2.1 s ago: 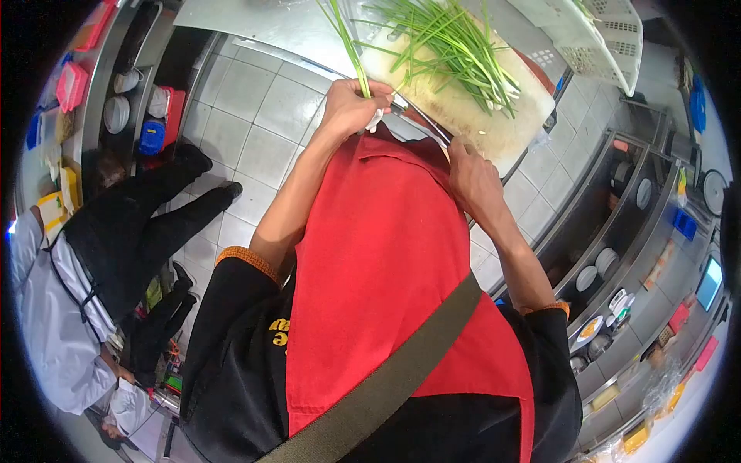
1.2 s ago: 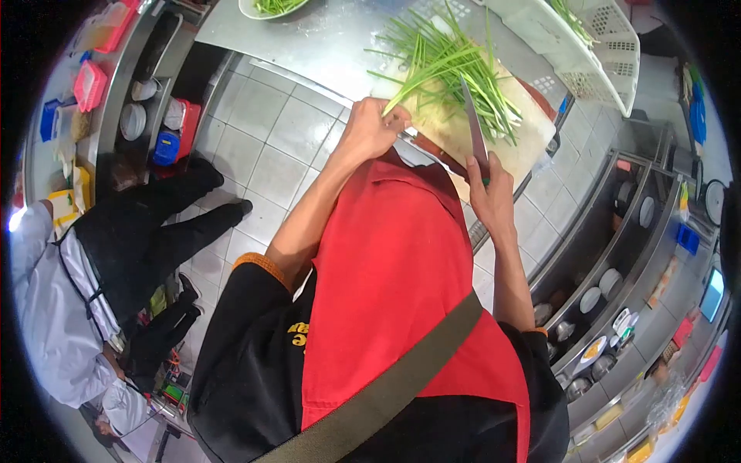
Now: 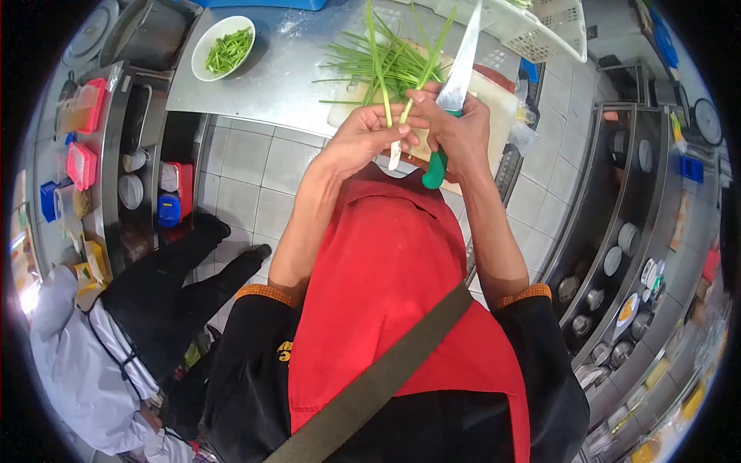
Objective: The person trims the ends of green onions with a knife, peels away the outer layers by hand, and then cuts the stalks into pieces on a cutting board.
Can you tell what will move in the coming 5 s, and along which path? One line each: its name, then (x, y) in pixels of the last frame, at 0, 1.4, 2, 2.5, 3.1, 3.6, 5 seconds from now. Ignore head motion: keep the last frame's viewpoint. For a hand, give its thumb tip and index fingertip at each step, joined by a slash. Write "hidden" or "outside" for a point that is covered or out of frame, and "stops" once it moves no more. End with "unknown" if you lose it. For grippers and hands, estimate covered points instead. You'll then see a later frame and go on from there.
green-handled knife: (454, 95) (512, 200) (455, 176) (455, 174) (446, 165) (449, 180) (483, 130)
green onion stalk: (394, 118) (386, 165) (391, 168) (392, 166) (390, 165) (396, 155) (369, 115)
left hand: (412, 129)/(423, 115) (401, 170)/(396, 169) (410, 168)/(404, 168) (409, 167)/(403, 166) (408, 167)/(401, 167) (415, 160)/(410, 160) (383, 114)/(382, 105)
right hand: (417, 93)/(421, 95) (505, 211)/(509, 185) (476, 212)/(467, 173) (476, 210)/(466, 172) (472, 199)/(459, 161) (474, 213)/(459, 178) (452, 142)/(460, 134)

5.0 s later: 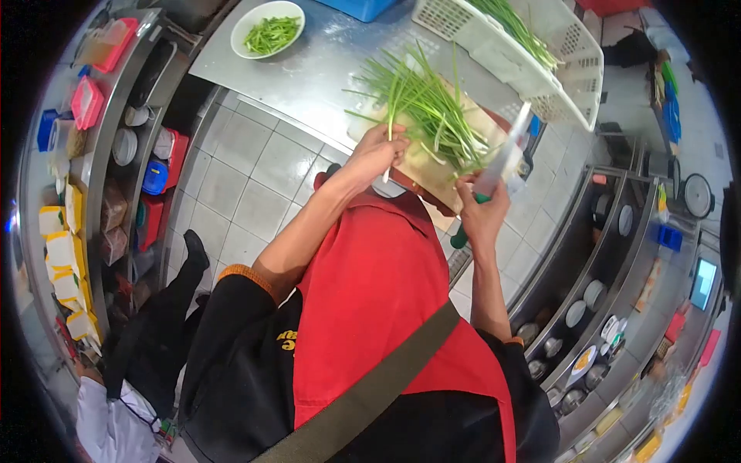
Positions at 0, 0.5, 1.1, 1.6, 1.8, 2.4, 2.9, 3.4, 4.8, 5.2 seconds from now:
green-handled knife: (491, 176) outside (398, 64) (461, 120) (587, 142) (448, 206) (451, 205) (451, 203) (446, 211) (447, 211)
green onion stalk: (390, 137) (334, 108) (369, 115) (435, 161) (433, 152) (416, 187) (421, 186) stops
left hand: (404, 140)/(403, 131) (338, 125)/(347, 115) (373, 123)/(381, 115) (433, 162)/(436, 161) (429, 164)/(428, 159) (406, 194)/(404, 193) (410, 193)/(408, 192) (410, 193)/(407, 191) (416, 184)/(416, 181) (419, 185)/(417, 177)
right hand: (460, 181)/(469, 175) outside (381, 90)/(387, 71) (453, 127)/(470, 110) (552, 129)/(574, 133) (463, 238)/(460, 206) (468, 237)/(462, 202) (470, 235)/(464, 200) (464, 242)/(457, 208) (464, 243)/(456, 208)

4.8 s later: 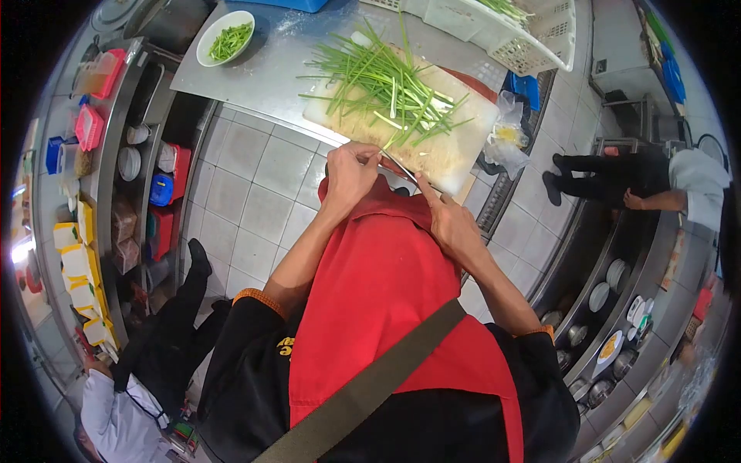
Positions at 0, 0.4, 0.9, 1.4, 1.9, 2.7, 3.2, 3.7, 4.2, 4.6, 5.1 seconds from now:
green-handled knife: (412, 178) (414, 178) (412, 177) (487, 99) (464, 72) (355, 45) (423, 67) (403, 38) outside outside outside
green onion stalk: (380, 153) (383, 152) (361, 147) (343, 133) (211, 58) (298, 39) (351, 52) (335, 36) (280, 10) stops
left hand: (376, 154)/(377, 152) (379, 154)/(378, 147) (369, 146)/(364, 143) (358, 130)/(357, 131) (219, 44)/(224, 51) (282, 8)/(288, 3) (363, 70)/(371, 57) (352, 48)/(348, 26) (303, 24)/outside (297, 25)/outside (306, 32)/(306, 4)
right hand: (438, 210)/(424, 173) (440, 212)/(424, 174) (432, 203)/(426, 169) (488, 114)/(494, 100) (469, 87)/(481, 72) (319, 62)/(331, 61) (379, 62)/(370, 84) (404, 54)/(369, 84) (339, 7)/(311, 35) (311, 9)/(313, 29) (304, 9)/(318, 29)

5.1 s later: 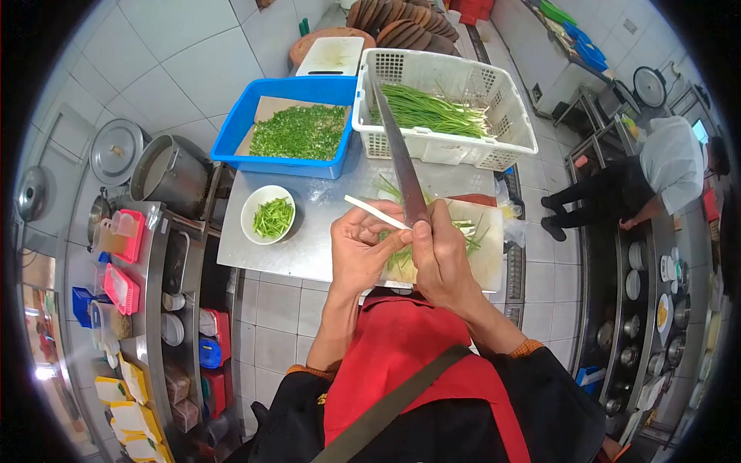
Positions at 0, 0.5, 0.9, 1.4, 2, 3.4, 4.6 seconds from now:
green-handled knife: (413, 199) (419, 205) (416, 205) (410, 205) (424, 198) (429, 191) (485, 189)
green onion stalk: (377, 213) (370, 214) (367, 214) (363, 214) (371, 207) (379, 200) (400, 237)
left hand: (409, 232)/(397, 206) (393, 229)/(381, 203) (393, 227)/(379, 202) (392, 231)/(377, 204) (398, 220)/(384, 195) (409, 208)/(403, 194) (413, 243)/(405, 229)
right hand: (417, 222)/(421, 230) (424, 226)/(415, 233) (418, 227)/(413, 231) (414, 227)/(409, 230) (428, 220)/(415, 221) (436, 211)/(425, 215) (486, 201)/(492, 195)

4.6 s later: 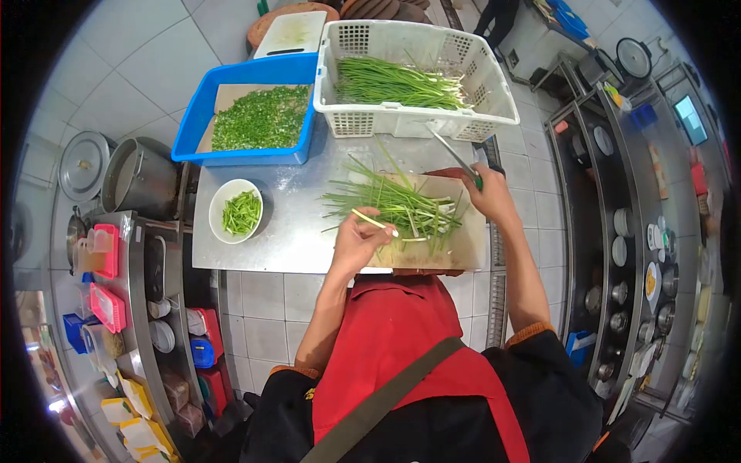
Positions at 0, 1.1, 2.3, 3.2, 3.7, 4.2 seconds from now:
green-handled knife: (463, 164) (440, 165) stops
green onion stalk: hidden hidden (429, 178) (416, 198) (418, 208) (426, 192)
left hand: (389, 228)/(379, 213) (384, 237)/(370, 224) (397, 228)/(387, 221) (419, 194)/(408, 190) (412, 208)/(399, 207) (444, 203)/(435, 199)
right hand: (465, 177)/(472, 170) (445, 212)/(452, 218) (451, 186)/(451, 189) (452, 182)/(445, 177) (444, 200)/(441, 197) (454, 208)/(442, 199)

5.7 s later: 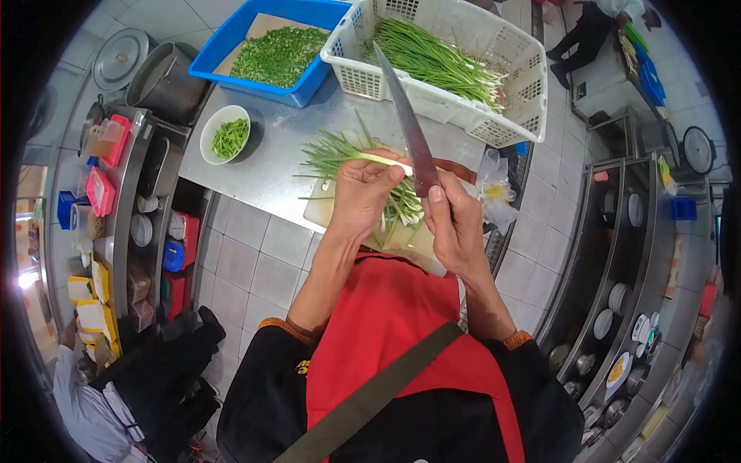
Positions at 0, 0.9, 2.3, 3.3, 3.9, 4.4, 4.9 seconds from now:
green-handled knife: (421, 162) (437, 165) (437, 155) stops
green onion stalk: (376, 159) (394, 171) hidden hidden hidden hidden hidden
left hand: (399, 174)/(394, 155) (429, 198)/(427, 178) (362, 221)/(351, 217) (386, 218)/(389, 212) (357, 211)/(358, 202) (377, 215)/(385, 206) (390, 226)/(400, 217)
right hand: (433, 189)/(420, 183) (438, 191)/(429, 185) (387, 158)/(392, 156) (407, 184)/(413, 158) (402, 204)/(400, 173) (437, 228)/(446, 229) (450, 192)/(454, 186)

